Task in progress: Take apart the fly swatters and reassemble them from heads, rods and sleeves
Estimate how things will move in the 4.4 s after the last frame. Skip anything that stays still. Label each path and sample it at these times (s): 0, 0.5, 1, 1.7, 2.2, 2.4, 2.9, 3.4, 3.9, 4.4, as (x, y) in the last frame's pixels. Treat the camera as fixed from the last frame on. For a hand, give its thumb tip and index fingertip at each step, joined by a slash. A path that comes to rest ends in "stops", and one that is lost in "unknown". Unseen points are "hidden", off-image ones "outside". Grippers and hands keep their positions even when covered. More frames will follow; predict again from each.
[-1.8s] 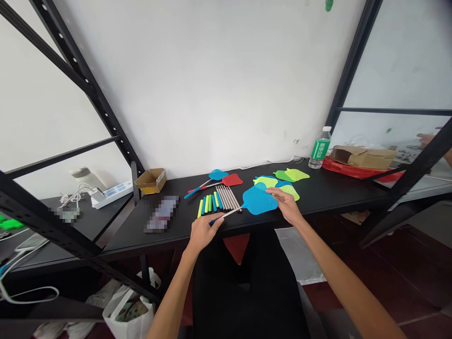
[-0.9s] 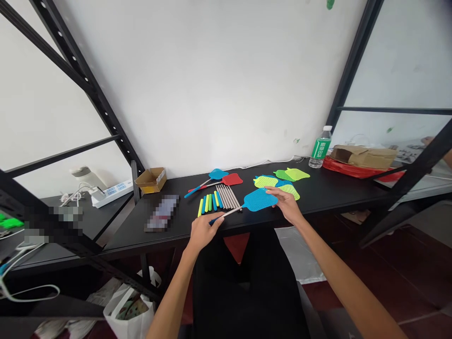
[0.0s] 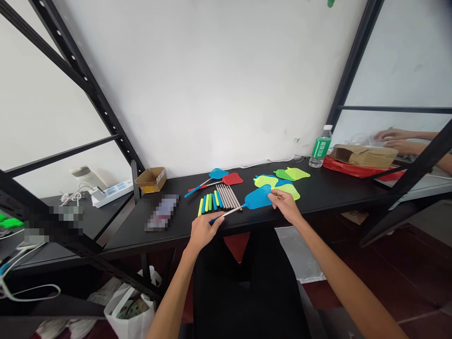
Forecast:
blue fly swatter: (247, 203) (247, 204) (247, 205) (248, 198) (246, 200) (247, 199) (247, 197) (247, 200) (247, 199) (247, 194)
left hand: (223, 216)/(225, 214) (223, 216)/(225, 214) (224, 216)/(226, 214) (203, 204)/(208, 210) (203, 205)/(200, 219) (204, 206)/(203, 218) (209, 210)/(209, 211) (206, 207)/(204, 223) (208, 209)/(207, 218) (206, 207)/(208, 212)
right hand: (269, 195)/(267, 195) (267, 195)/(265, 196) (266, 197)/(263, 197) (272, 193)/(271, 199) (270, 196)/(267, 202) (268, 195)/(267, 205) (269, 194)/(270, 202) (271, 194)/(269, 199) (269, 195)/(268, 206) (272, 192)/(273, 204)

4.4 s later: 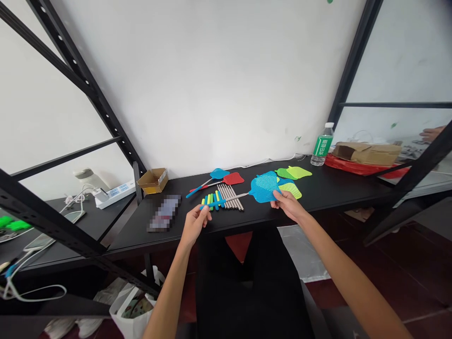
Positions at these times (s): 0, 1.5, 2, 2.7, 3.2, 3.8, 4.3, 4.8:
left hand: (207, 207)/(210, 212) (203, 213)/(203, 223) (201, 212)/(203, 223) (201, 210)/(204, 221) (203, 206)/(204, 219) (202, 206)/(203, 222) (205, 207)/(208, 219) (205, 207)/(209, 217)
right hand: (274, 191)/(274, 203) (274, 191)/(277, 202) (274, 191)/(276, 202) (273, 192)/(272, 200) (272, 193)/(268, 191) (270, 193)/(269, 191) (269, 194)/(266, 190) (271, 193)/(274, 194)

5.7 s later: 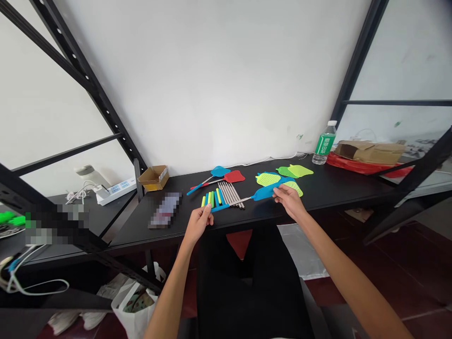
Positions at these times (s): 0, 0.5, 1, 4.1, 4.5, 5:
left hand: (211, 206)/(211, 222) (213, 209)/(212, 217) (212, 207)/(210, 212) (212, 206)/(208, 216) (213, 207)/(210, 219) (214, 207)/(211, 223)
right hand: (273, 190)/(276, 192) (272, 190)/(275, 195) (273, 190)/(276, 194) (265, 205)/(264, 212) (265, 201)/(263, 203) (264, 203)/(262, 199)

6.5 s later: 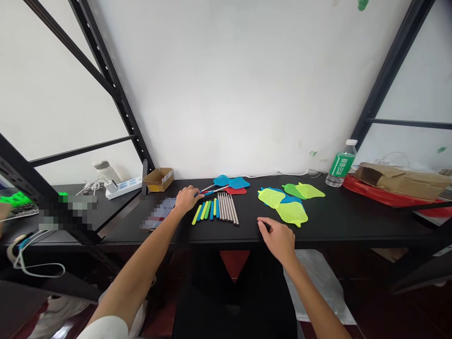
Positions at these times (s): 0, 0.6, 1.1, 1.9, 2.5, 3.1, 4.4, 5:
silver metal rod: (234, 209) (234, 209) (234, 209) (234, 209) (234, 209) (234, 209) (246, 204) (265, 230)
left hand: (203, 194)/(199, 195) (204, 194)/(202, 193) (204, 195)/(204, 192) (202, 197)/(202, 196) (205, 223)/(201, 207) stops
right hand: (263, 222)/(258, 220) (263, 222)/(258, 220) (263, 221)/(258, 221) (263, 222)/(258, 221) (263, 223)/(259, 221) (236, 211)/(237, 207) (244, 194)/(243, 194) (276, 206)/(274, 228)

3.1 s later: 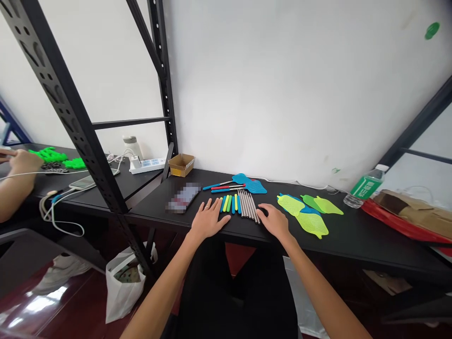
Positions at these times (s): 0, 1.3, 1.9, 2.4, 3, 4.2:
silver metal rod: (255, 207) (274, 205) (291, 233) (298, 237) (302, 239) (297, 231)
right hand: (259, 209)/(258, 206) (274, 194)/(271, 194) (305, 212)/(301, 232) (315, 215)/(314, 233) (321, 213)/(319, 235) (320, 208)/(315, 224)

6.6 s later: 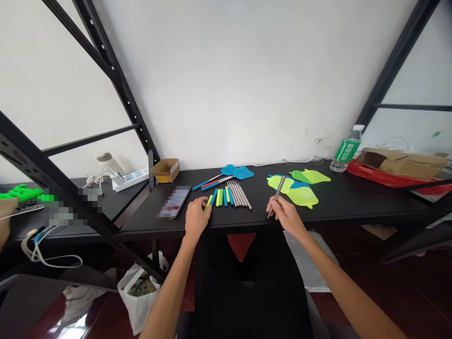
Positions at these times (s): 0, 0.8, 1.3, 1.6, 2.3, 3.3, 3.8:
yellow-green handle sleeve: (208, 202) (208, 202) (208, 203) (208, 203) (208, 203) (234, 211) (250, 216)
right hand: (272, 201)/(269, 208) (267, 206)/(264, 210) stops

